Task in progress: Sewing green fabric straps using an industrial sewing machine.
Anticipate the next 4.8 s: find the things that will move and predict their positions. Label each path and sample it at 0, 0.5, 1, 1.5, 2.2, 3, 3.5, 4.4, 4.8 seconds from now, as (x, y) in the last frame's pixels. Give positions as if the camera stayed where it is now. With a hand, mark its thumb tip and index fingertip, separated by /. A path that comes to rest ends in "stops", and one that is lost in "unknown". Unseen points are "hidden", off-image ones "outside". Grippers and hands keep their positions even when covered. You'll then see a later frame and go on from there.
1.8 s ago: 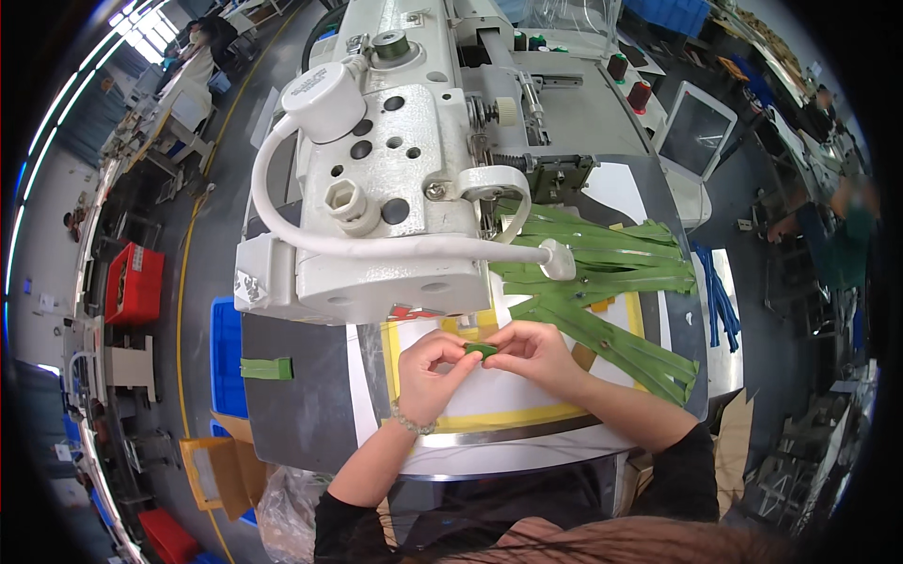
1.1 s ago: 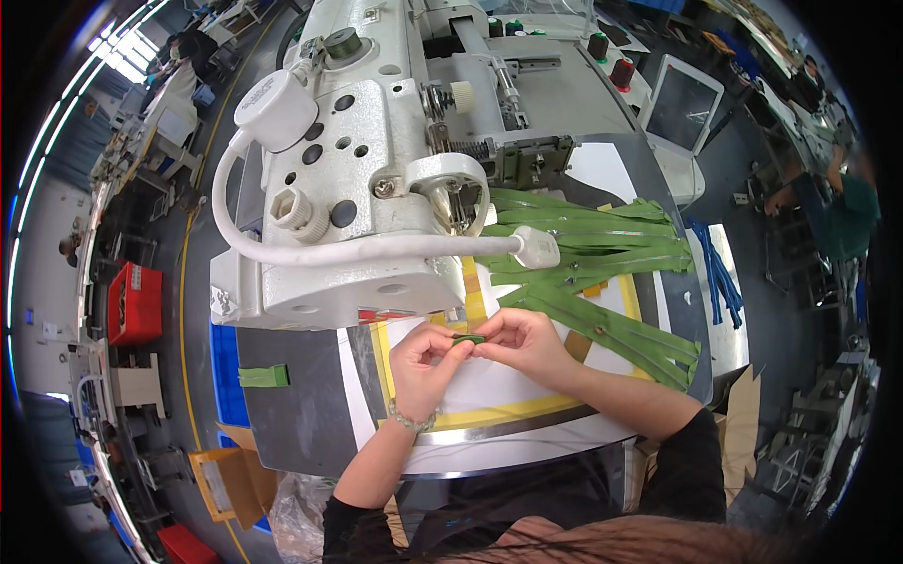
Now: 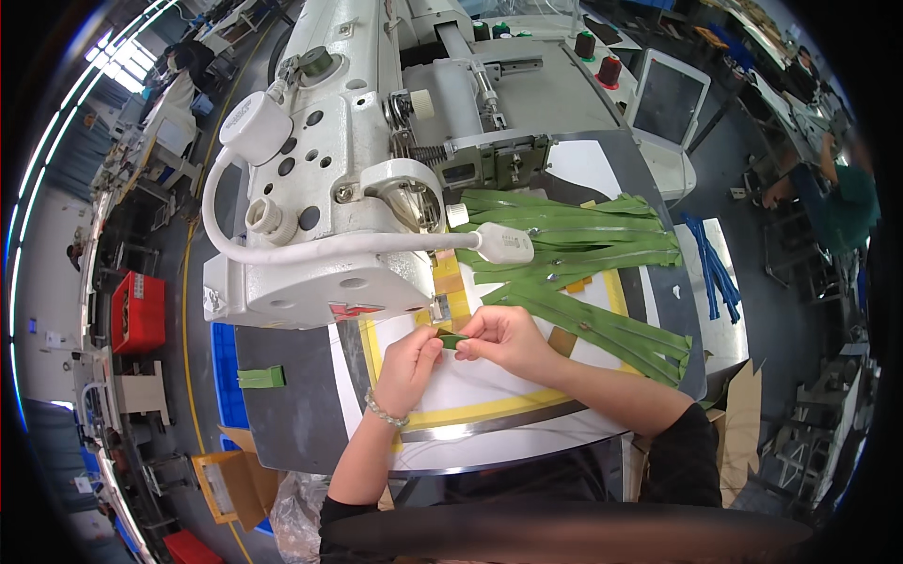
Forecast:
small green fabric tab: (451, 340) (452, 338) (447, 353) (448, 352) (455, 342) (453, 345) (452, 347) (473, 369) (463, 355)
left hand: (441, 343)/(436, 352) (443, 340)/(433, 352) (447, 361)/(439, 356) (446, 361)/(441, 346) (448, 351)/(441, 347) (454, 351)/(442, 351) (452, 351)/(441, 362) (471, 371)/(455, 375) (461, 365)/(448, 372)
right hand: (462, 346)/(462, 341) (459, 344)/(460, 342) (466, 354)/(463, 351) (462, 357)/(459, 349) (459, 357)/(458, 351) (459, 352)/(466, 355) (458, 352)/(467, 356) (479, 373)/(489, 370) (471, 359)/(476, 362)

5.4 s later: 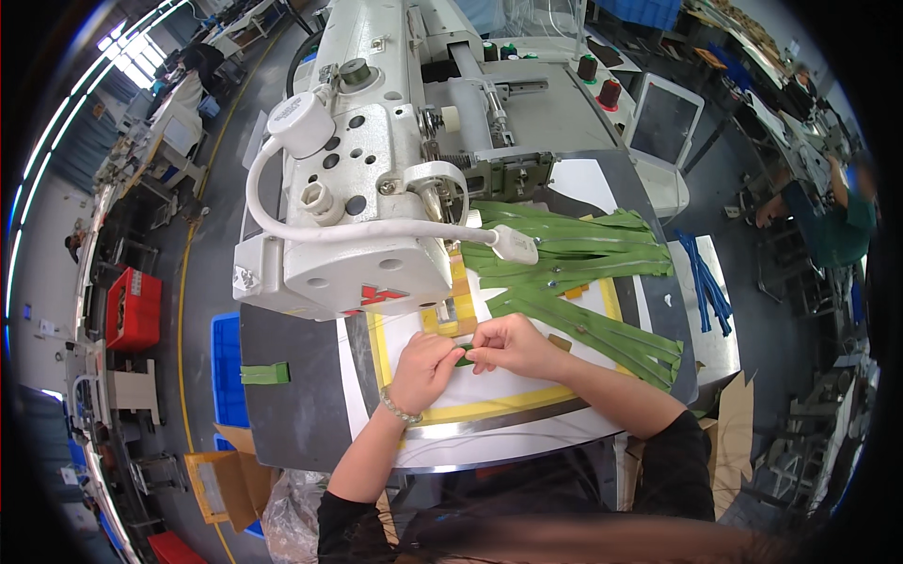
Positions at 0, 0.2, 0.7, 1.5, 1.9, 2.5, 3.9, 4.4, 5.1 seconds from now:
small green fabric tab: (464, 355) (455, 332) (446, 311) (450, 309) (451, 310) stops
green zipper strap: hidden hidden hidden hidden hidden hidden (581, 316) (518, 301) (509, 300)
left hand: (460, 351)/(451, 360) (453, 348)/(438, 357) (440, 341)/(439, 321) (451, 340)/(441, 307) (441, 347)/(441, 312) (440, 349)/(442, 317) (440, 350)/(439, 320) (441, 350)/(441, 318) (462, 360)/(460, 319)
right hand: (469, 357)/(473, 360) (464, 338)/(474, 345) (447, 303)/(459, 312) (462, 317)/(474, 317) (490, 315)/(472, 309) (488, 322)/(463, 318) (590, 321)/(594, 314) (542, 312)/(530, 308) (524, 311)/(525, 305)

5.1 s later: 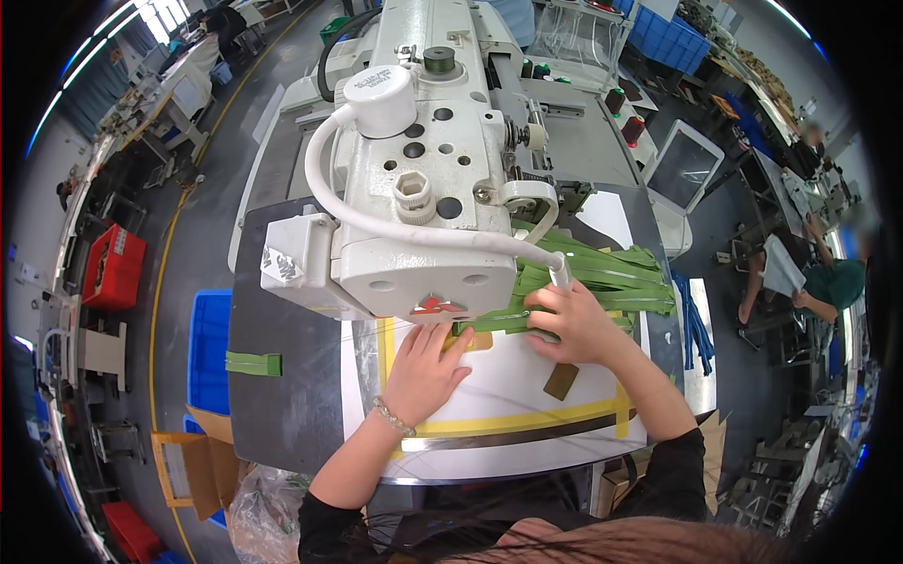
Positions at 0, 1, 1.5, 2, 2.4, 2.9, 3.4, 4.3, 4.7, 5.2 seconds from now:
green zipper strap: (525, 319) (542, 310) hidden hidden hidden hidden hidden hidden hidden hidden
left hand: (467, 372)/(473, 331) (475, 387)/(477, 337) (476, 394)/(477, 343) (471, 410)/(469, 363) (470, 412)/(467, 361) unknown
right hand: (537, 331)/(540, 325) (517, 336)/(499, 325) (520, 340)/(505, 328) (512, 345)/(502, 339) (507, 345)/(499, 338) (508, 346)/(498, 333) (512, 346)/(502, 335) (518, 343)/(502, 328) (511, 339)/(497, 319) (516, 339)/(501, 319)

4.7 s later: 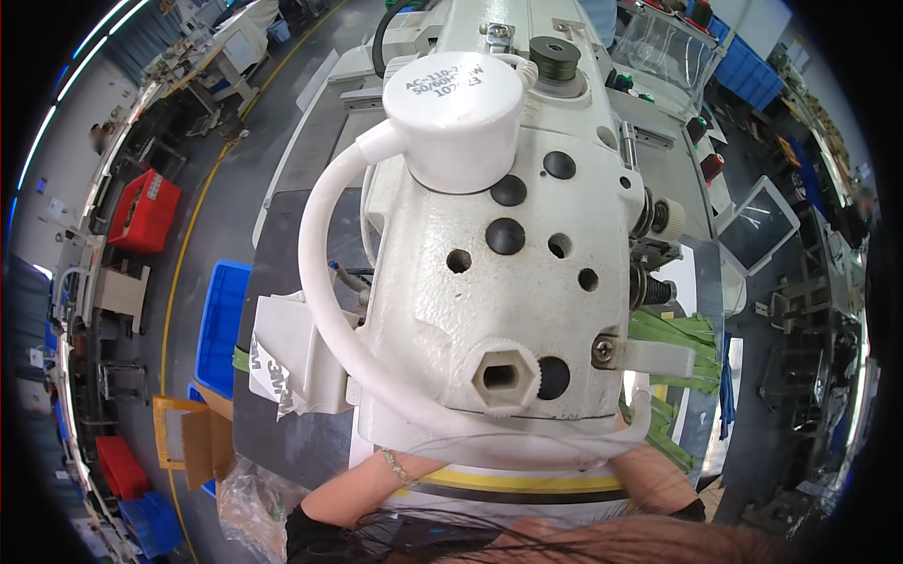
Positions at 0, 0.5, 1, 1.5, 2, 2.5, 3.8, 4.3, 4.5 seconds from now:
left hand: (490, 443)/(484, 416) (495, 437)/(496, 402) (495, 438)/(500, 401) (473, 405)/(485, 377) (470, 393)/(488, 375) (469, 396)/(491, 381) (483, 404)/(503, 378) (467, 399)/(479, 380) (468, 395)/(480, 375)
right hand: (547, 399)/(537, 374) (552, 396)/(542, 375) (543, 410)/(536, 398) (540, 405)/(529, 390) (540, 401)/(529, 385) (538, 412)/(525, 388) (525, 410)/(518, 382) (514, 393)/(511, 375) (514, 391)/(512, 375)

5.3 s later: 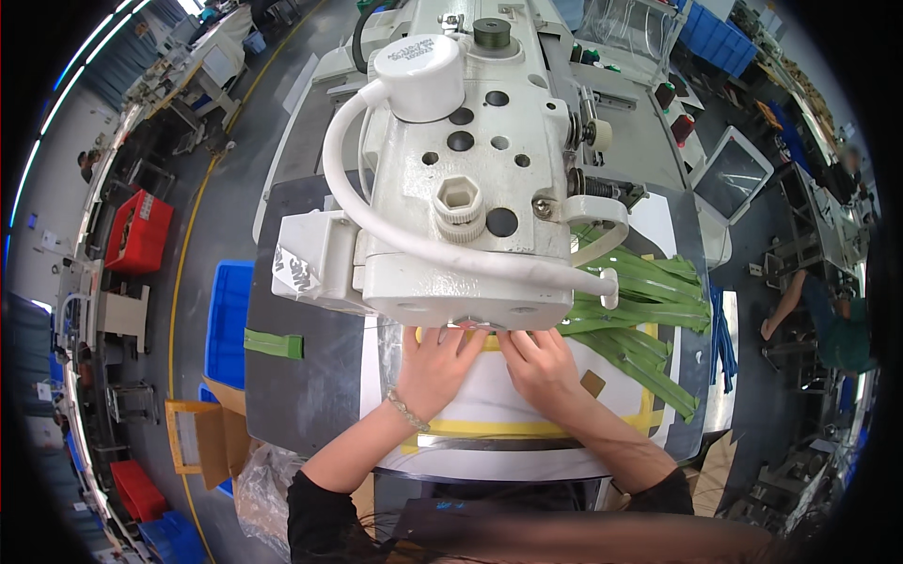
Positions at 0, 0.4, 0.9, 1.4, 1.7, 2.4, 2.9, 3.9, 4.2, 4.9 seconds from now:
small green fabric tab: hidden hidden hidden hidden hidden hidden hidden (492, 318) (495, 319) (511, 369)
green zipper strap: hidden hidden hidden hidden hidden hidden hidden (562, 311) (562, 315) (528, 383)
left hand: (465, 350)/(482, 325) (467, 344)/(480, 321) (468, 343)/(476, 322) (463, 346)/(473, 321) (452, 339)/(450, 317) (457, 332)/(466, 296) (464, 337)/(454, 303) (475, 347)/(454, 322) (456, 326)/(451, 324) (493, 361)/(490, 342)
right hand: (512, 353)/(507, 331) (510, 347)/(506, 324) (509, 346)/(503, 322) (509, 354)/(504, 329) (509, 355)/(502, 333) (517, 344)/(513, 328) (509, 335)/(512, 328) (529, 326)/(538, 311) (522, 326)/(529, 318) (536, 404)/(524, 384)

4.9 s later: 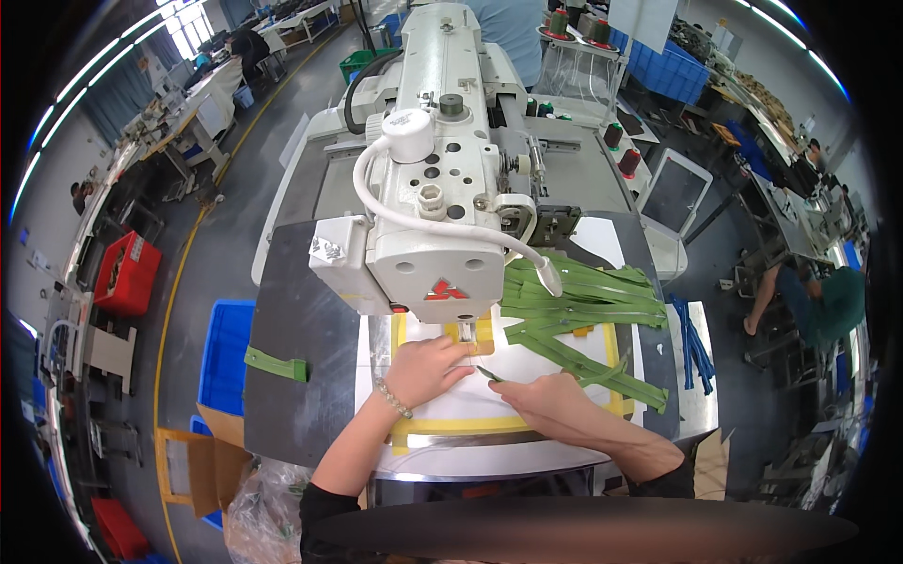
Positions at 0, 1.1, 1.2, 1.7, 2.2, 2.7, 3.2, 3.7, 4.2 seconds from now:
small green fabric tab: (487, 374) (372, 456) (348, 482) hidden hidden hidden hidden hidden hidden
green zipper strap: (502, 384) (438, 460) (423, 476) (226, 363) hidden hidden hidden hidden hidden
brown rectangular card: (560, 380) (560, 380) (560, 380) (560, 380) (557, 385) (503, 426) (503, 429) (486, 361) (483, 363)
left hand: (470, 369)/(467, 353) (422, 416)/(404, 397) (406, 435)/(375, 418) (207, 357)/(210, 351) (258, 355)/(243, 341) (501, 428)/(504, 407) (503, 434)/(510, 399) (470, 380)/(480, 366) (476, 376)/(477, 365)
right hand: (512, 401)/(500, 386) (385, 521)/(378, 507) (367, 562)/(364, 543) (374, 498)/(342, 476) (563, 404)/(573, 381) (521, 439)/(517, 414) (511, 423)/(517, 413) (494, 353)/(500, 359) (495, 367)/(496, 367)

